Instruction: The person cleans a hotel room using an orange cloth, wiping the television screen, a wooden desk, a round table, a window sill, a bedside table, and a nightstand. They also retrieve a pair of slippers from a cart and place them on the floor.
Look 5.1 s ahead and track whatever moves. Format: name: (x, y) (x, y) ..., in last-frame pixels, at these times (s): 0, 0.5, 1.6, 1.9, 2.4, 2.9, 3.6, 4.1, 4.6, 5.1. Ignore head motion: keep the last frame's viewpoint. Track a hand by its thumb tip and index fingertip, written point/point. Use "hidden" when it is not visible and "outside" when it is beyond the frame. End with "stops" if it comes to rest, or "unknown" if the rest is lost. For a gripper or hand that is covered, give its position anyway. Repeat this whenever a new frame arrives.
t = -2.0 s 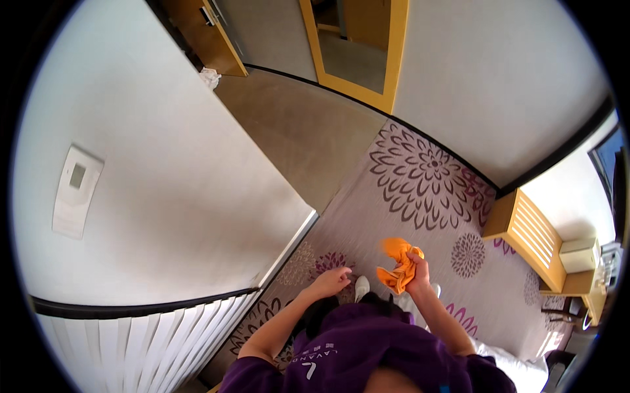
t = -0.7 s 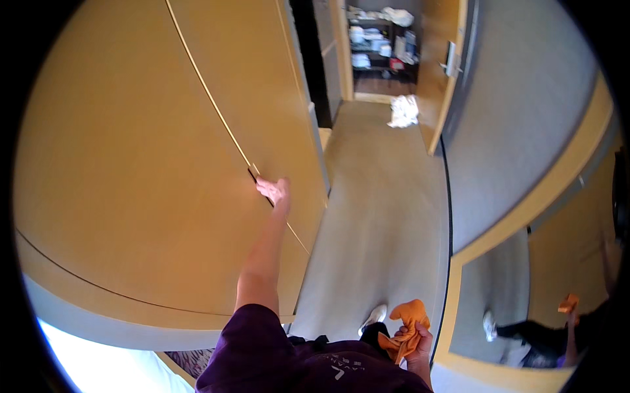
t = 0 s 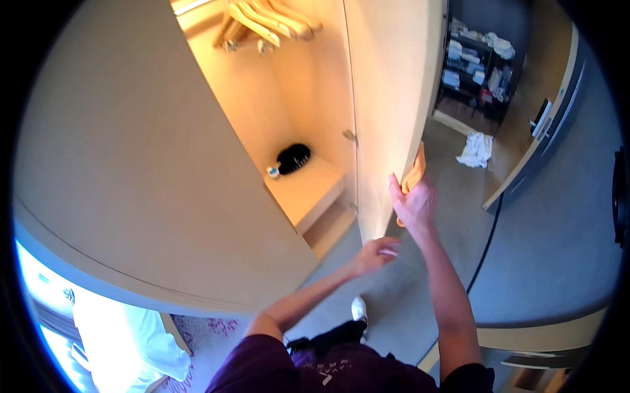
orange cloth: (413, 177) (411, 169) (454, 153) (456, 115) (457, 99) (460, 80) (461, 52) (440, 31) (435, 23) (431, 15)
wooden wardrobe door: (389, 108) (387, 119) (352, 98) (352, 98) hidden hidden hidden hidden hidden hidden
left hand: (392, 259)/(397, 231) (393, 281)/(402, 274) (445, 160)/(451, 163) (448, 127)/(452, 131) (455, 101)/(457, 105) (458, 82)/(458, 86) (461, 54)/(461, 56) (440, 30)/(436, 30) (438, 27)/(435, 24) (431, 18)/(428, 13)
right hand: (388, 180)/(406, 172) (385, 179)/(393, 175) (456, 165)/(455, 151) (467, 126)/(467, 115) (475, 112)/(474, 107) (474, 85)/(472, 81) (477, 77)/(476, 76) (478, 71)/(476, 70) (471, 68)/(470, 67) (470, 66)/(468, 65)

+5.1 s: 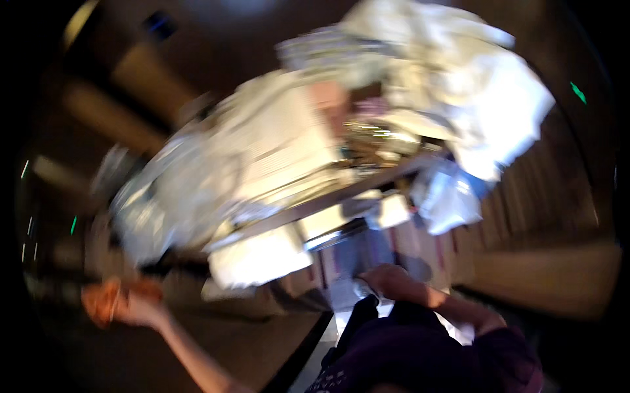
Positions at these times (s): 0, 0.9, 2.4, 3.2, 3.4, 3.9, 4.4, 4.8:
orange cloth: (113, 299) (124, 197) stops
left hand: (121, 283)/(103, 287) (141, 245)/(129, 237) (382, 319)/(383, 310) (361, 320)/(360, 318) (368, 317)/(366, 311) (373, 302)/(367, 300) (375, 303)/(370, 301) (385, 314)/(381, 312)
right hand: (375, 286)/(364, 278) (396, 279)/(386, 273) (419, 180)/(418, 169) (425, 191)/(425, 190) (409, 193)/(410, 192) (396, 194)/(398, 193) (395, 186)/(397, 185) (408, 191)/(416, 185)

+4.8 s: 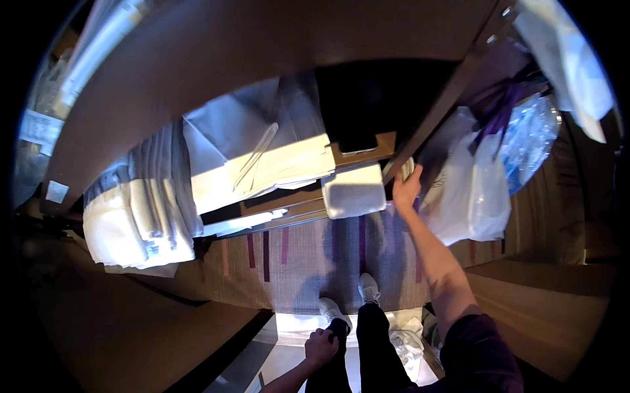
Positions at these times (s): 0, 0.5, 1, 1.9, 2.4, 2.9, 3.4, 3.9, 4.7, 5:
plastic-wrapped pair of slippers: (407, 169) (423, 155) (407, 191) (342, 304) (308, 349) (317, 358) (306, 363) outside outside outside
plastic-wrapped pair of slippers: hidden hidden hidden hidden hidden hidden (261, 226) outside outside outside
left hand: (338, 338)/(333, 334) (324, 351)/(319, 342) (327, 354)/(321, 345) unknown
right hand: (401, 172)/(414, 166) (419, 165)/(428, 164) (402, 213)/(414, 208) (277, 178)/(278, 163) (277, 180)/(283, 167) (269, 185)/(279, 173) (257, 253)/(273, 231) outside/(270, 389) outside outside

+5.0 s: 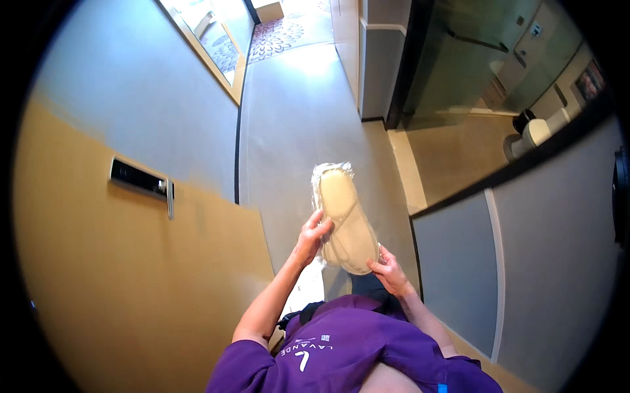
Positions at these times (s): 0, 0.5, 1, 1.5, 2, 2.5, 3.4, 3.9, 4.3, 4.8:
plastic-wrapped pair of slippers: (319, 211) (301, 134) (274, 72) (269, 42) hidden hidden outside outside outside outside
plastic-wrapped pair of slippers: (346, 220) (288, 108) (304, 50) (283, 24) (266, 6) outside outside outside outside (421, 0)
left hand: (330, 221)/(333, 208) (288, 123)/(290, 122) (276, 76)/(276, 74) (269, 40)/(269, 44) (265, 16)/(270, 21) (281, 5)/(287, 2) outside outside outside outside
right hand: (369, 261)/(366, 243) (330, 96)/(324, 97) (326, 37)/(322, 41) (288, 15)/(284, 23) (265, 4)/(268, 9) outside outside outside outside outside/(418, 1)

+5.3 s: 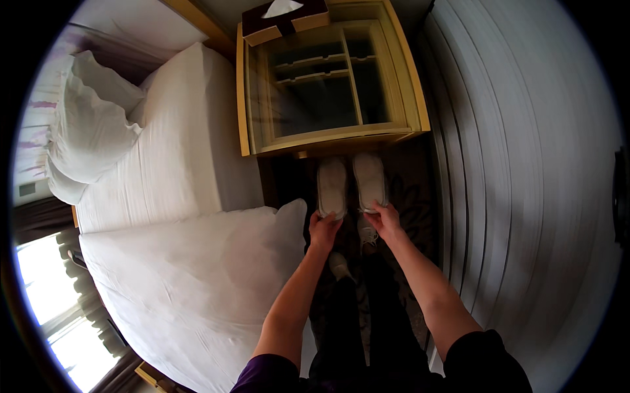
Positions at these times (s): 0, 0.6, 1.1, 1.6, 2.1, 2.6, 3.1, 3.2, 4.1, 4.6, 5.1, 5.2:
left hand: (332, 213)/(328, 208) (330, 168)/(328, 167) (332, 277)/(333, 272) (361, 286)/(362, 285) (407, 374)/(408, 368) outside outside outside (486, 392)/(487, 387) (524, 370)/(525, 366) (553, 338)/(553, 335) (560, 331)/(559, 328)
right hand: (373, 201)/(375, 199) (369, 168)/(374, 167) (406, 323)/(407, 326) (367, 372)/(361, 372) outside/(358, 392) outside outside outside outside (512, 381)/(512, 380) (556, 345)/(556, 344) (565, 337)/(565, 335)

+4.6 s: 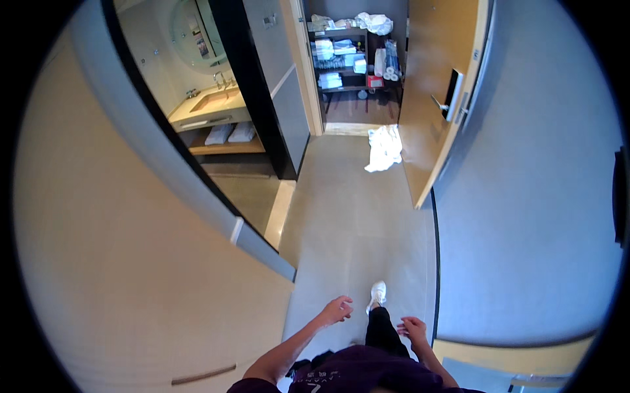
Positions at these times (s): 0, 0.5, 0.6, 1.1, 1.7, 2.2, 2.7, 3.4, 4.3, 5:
folded white towel: (324, 44) (324, 44) (324, 44) (324, 44) (324, 44) (324, 44) (320, 45) (319, 42) (333, 91) (284, 117)
left hand: (351, 309)/(351, 303) (340, 215)/(340, 214) (335, 197)/(336, 196) (328, 124)/(329, 126) (336, 101)/(336, 103) (331, 81)/(332, 83) (328, 79)/(328, 82) (335, 79)/(334, 81) (332, 105)/(333, 107) (300, 138)/(300, 142)
right hand: (404, 320)/(400, 320) (379, 185)/(378, 186) (366, 162)/(364, 163) (359, 126)/(358, 127) (345, 86)/(344, 87) (331, 56)/(332, 58) (325, 48)/(331, 49) (319, 43)/(320, 46) (329, 87)/(328, 89) (283, 124)/(279, 129)

